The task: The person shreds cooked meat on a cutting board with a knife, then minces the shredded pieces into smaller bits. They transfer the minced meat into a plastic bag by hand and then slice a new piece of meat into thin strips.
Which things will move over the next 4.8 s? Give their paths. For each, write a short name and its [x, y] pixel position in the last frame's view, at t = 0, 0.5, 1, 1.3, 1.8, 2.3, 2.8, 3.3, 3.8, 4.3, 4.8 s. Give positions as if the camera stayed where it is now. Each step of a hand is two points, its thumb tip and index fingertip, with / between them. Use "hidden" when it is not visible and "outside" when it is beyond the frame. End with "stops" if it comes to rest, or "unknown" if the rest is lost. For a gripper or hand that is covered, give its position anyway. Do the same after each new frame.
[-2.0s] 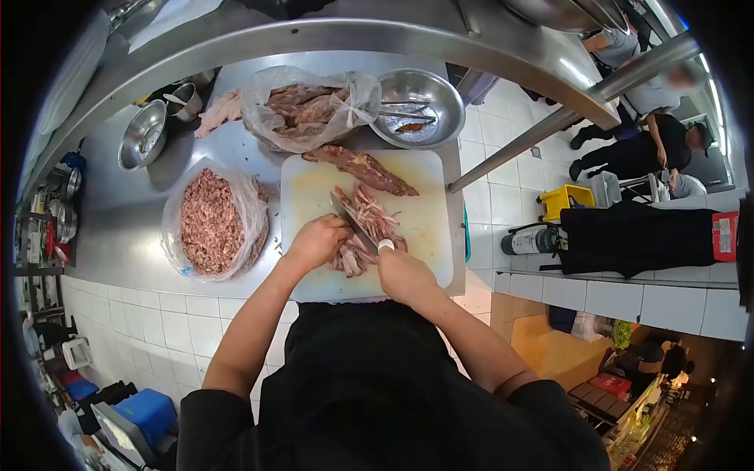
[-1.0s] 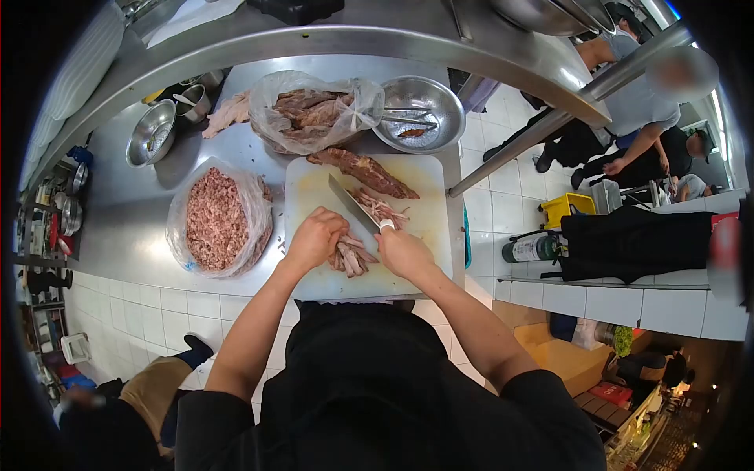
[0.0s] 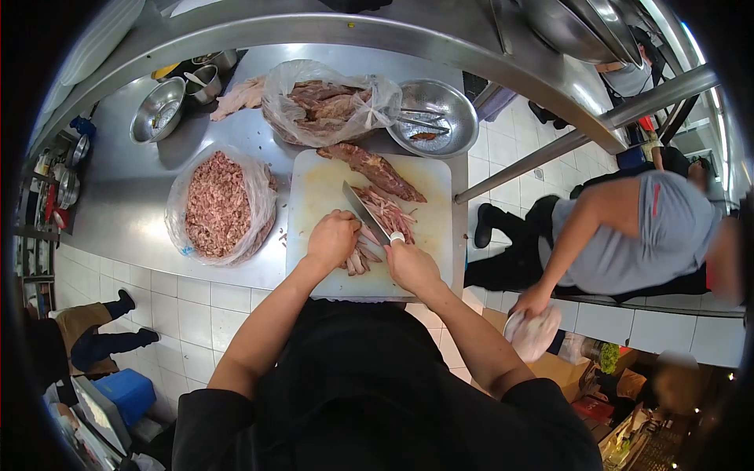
chef's knife with white handle: [370, 219] [363, 212] [365, 216] [358, 200] [369, 236] [378, 234] [382, 241] [372, 231] [368, 230] [359, 215] [362, 217]
left hand: [354, 231]/[354, 230] [356, 239]/[360, 237] [356, 238]/[360, 236] [353, 236]/[357, 234] [351, 259]/[352, 250] [367, 271]/[353, 234] [376, 269]/[366, 233] [358, 253]/[366, 243] [357, 252]/[363, 244] [360, 251]/[362, 243] [349, 239]/[351, 230]
right hand: [387, 249]/[398, 253] [381, 238]/[391, 240] [380, 242]/[391, 246] [373, 228]/[383, 231] [391, 262]/[401, 265] [392, 263]/[400, 266] [397, 275]/[405, 276] [398, 273]/[402, 269] [390, 267]/[394, 265] [373, 245]/[382, 249] [379, 250]/[387, 252]

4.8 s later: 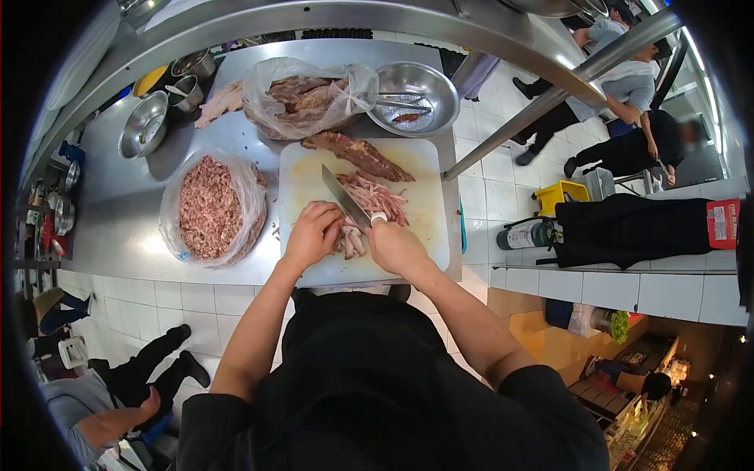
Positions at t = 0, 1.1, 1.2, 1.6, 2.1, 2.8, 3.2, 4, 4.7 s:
chef's knife with white handle: [350, 201] [350, 205] [352, 213] [345, 216] [343, 211] [342, 212] [332, 203] [340, 216] [341, 222]
small piece of cooked meat: [345, 234] [340, 236] [339, 235] [337, 235] [337, 234] [331, 236] [328, 233] stops
left hand: [339, 224]/[341, 216] [342, 247]/[348, 238] [344, 251]/[352, 241] [345, 248]/[349, 242] [344, 248]/[348, 242] [323, 229]/[327, 220] [318, 225]/[321, 215] [334, 249]/[342, 238] [335, 249]/[341, 239]
right hand: [370, 232]/[379, 234] [371, 232]/[381, 236] [375, 245]/[383, 246] [375, 254]/[378, 252] [370, 241]/[373, 241] [365, 245]/[372, 245] [351, 228]/[362, 232] [356, 245]/[368, 250] [355, 247]/[368, 250]

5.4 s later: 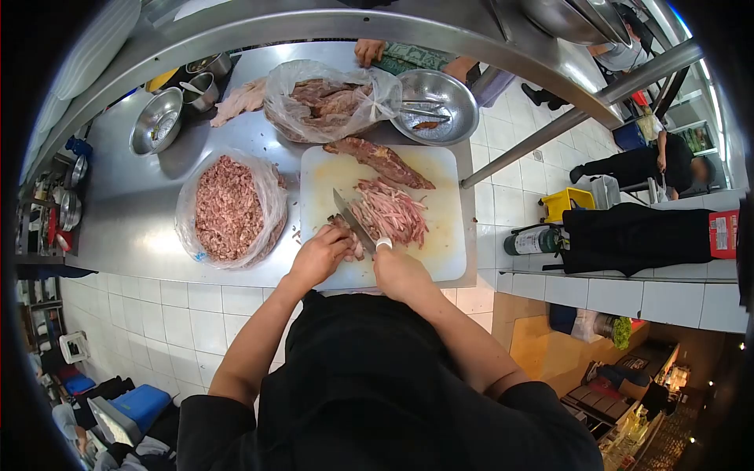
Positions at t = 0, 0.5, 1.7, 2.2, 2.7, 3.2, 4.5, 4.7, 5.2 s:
chef's knife with white handle: [358, 225] [353, 223] [348, 208] [343, 207] [342, 207] [340, 203] [353, 220] [342, 231] [333, 220]
small piece of cooked meat: [344, 238] [343, 237] [340, 236] [339, 234] [334, 228] [331, 223] [323, 223] [336, 248] [335, 245]
left hand: [346, 255]/[352, 244] [345, 253]/[351, 245] [341, 244]/[349, 237] [336, 244]/[346, 239] [338, 243]/[345, 239] [335, 241]/[341, 237] [323, 227]/[326, 223] [338, 250]/[341, 246] [333, 251]/[336, 250]
right hand: [379, 258]/[386, 258] [375, 258]/[380, 259] [366, 238]/[374, 240] [358, 238]/[367, 240] [352, 247]/[364, 244] [351, 240]/[359, 242] [370, 254]/[380, 256] [367, 268]/[375, 264] [353, 257]/[359, 258]

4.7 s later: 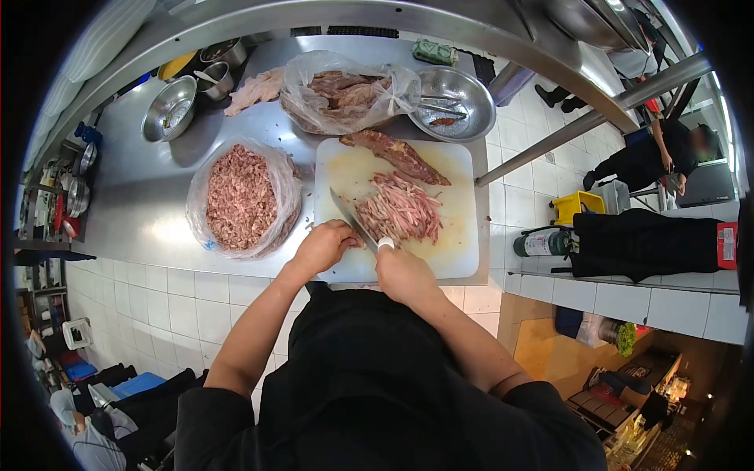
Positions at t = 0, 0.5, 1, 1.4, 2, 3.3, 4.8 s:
chef's knife with white handle: [357, 224] [347, 212] [349, 215] [351, 213] [369, 210] [419, 235] [394, 215]
pile of shredded meat strips: [401, 210] [401, 210] [401, 210] [401, 210] [401, 210] [423, 201] [393, 236]
left hand: [351, 242]/[355, 238] [347, 244]/[349, 243] [345, 242]/[348, 243] [346, 245]/[350, 241] [354, 247]/[356, 244] [478, 221]/[483, 214] [383, 270]/[381, 224]
right hand: [381, 262]/[389, 258] [367, 250]/[372, 252] [371, 252]/[373, 249] [364, 246]/[372, 247] [385, 243]/[391, 244] [451, 271]/[447, 263] [438, 227]/[438, 224]

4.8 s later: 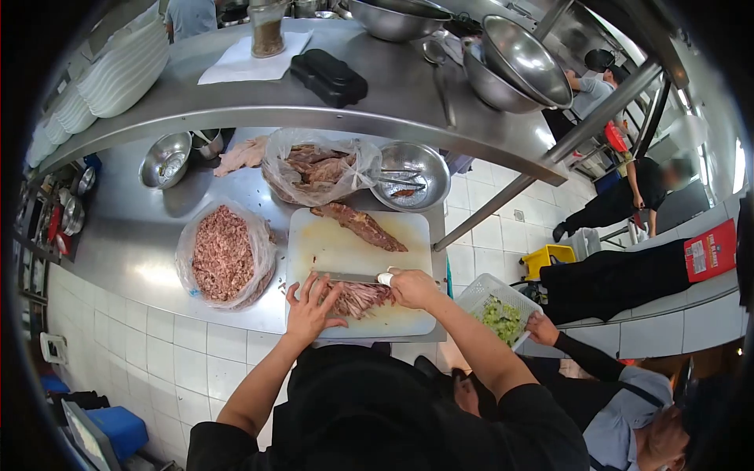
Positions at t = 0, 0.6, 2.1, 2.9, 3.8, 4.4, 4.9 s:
chef's knife with white handle: [356, 279] [360, 274] [432, 292] [429, 294] hidden [418, 279] [417, 267]
pile of shredded meat strips: [356, 298] [355, 295] [362, 293] [343, 284] hidden [359, 294] [353, 292]
left hand: [345, 327]/[342, 286] [353, 318]/[342, 273] [383, 294]/[384, 278] [399, 300]/[396, 294] unknown
right hand: [395, 289]/[395, 287] [396, 283]/[397, 281] [444, 324]/[449, 326] [434, 323]/[436, 317] unknown

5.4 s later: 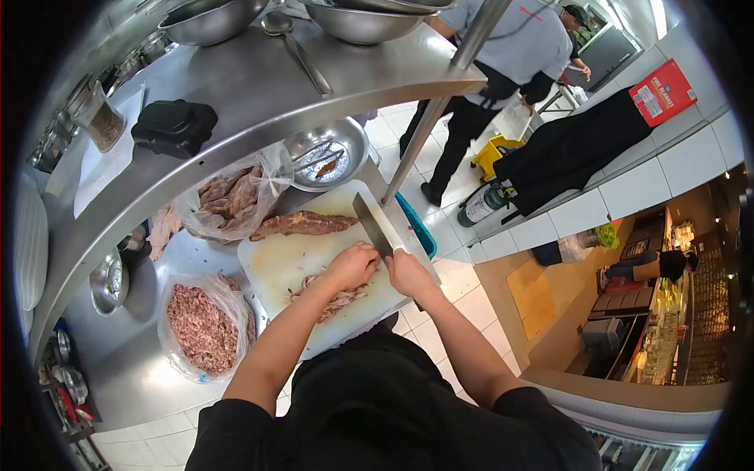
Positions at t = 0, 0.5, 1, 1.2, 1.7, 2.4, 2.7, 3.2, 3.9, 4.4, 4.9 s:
chef's knife with white handle: [376, 231] [375, 231] [371, 237] [370, 243] [376, 239] [363, 247] [359, 245] [357, 246] [355, 255] stops
left hand: [374, 265]/[375, 263] [370, 268]/[371, 265] [363, 273]/[367, 269] [362, 274]/[366, 270] [364, 274]/[365, 269] [359, 279]/[363, 272] [359, 279]/[363, 272] [356, 280]/[359, 274] [352, 282]/[356, 275] [354, 280]/[357, 274] [346, 282]/[349, 277]
right hand: [388, 259]/[396, 265] [384, 264]/[389, 268] [381, 272]/[388, 277] [378, 276]/[386, 282] [383, 266]/[391, 270] [383, 281]/[387, 281] [379, 277]/[383, 278] [375, 285]/[378, 283] [376, 292]/[378, 288] stops

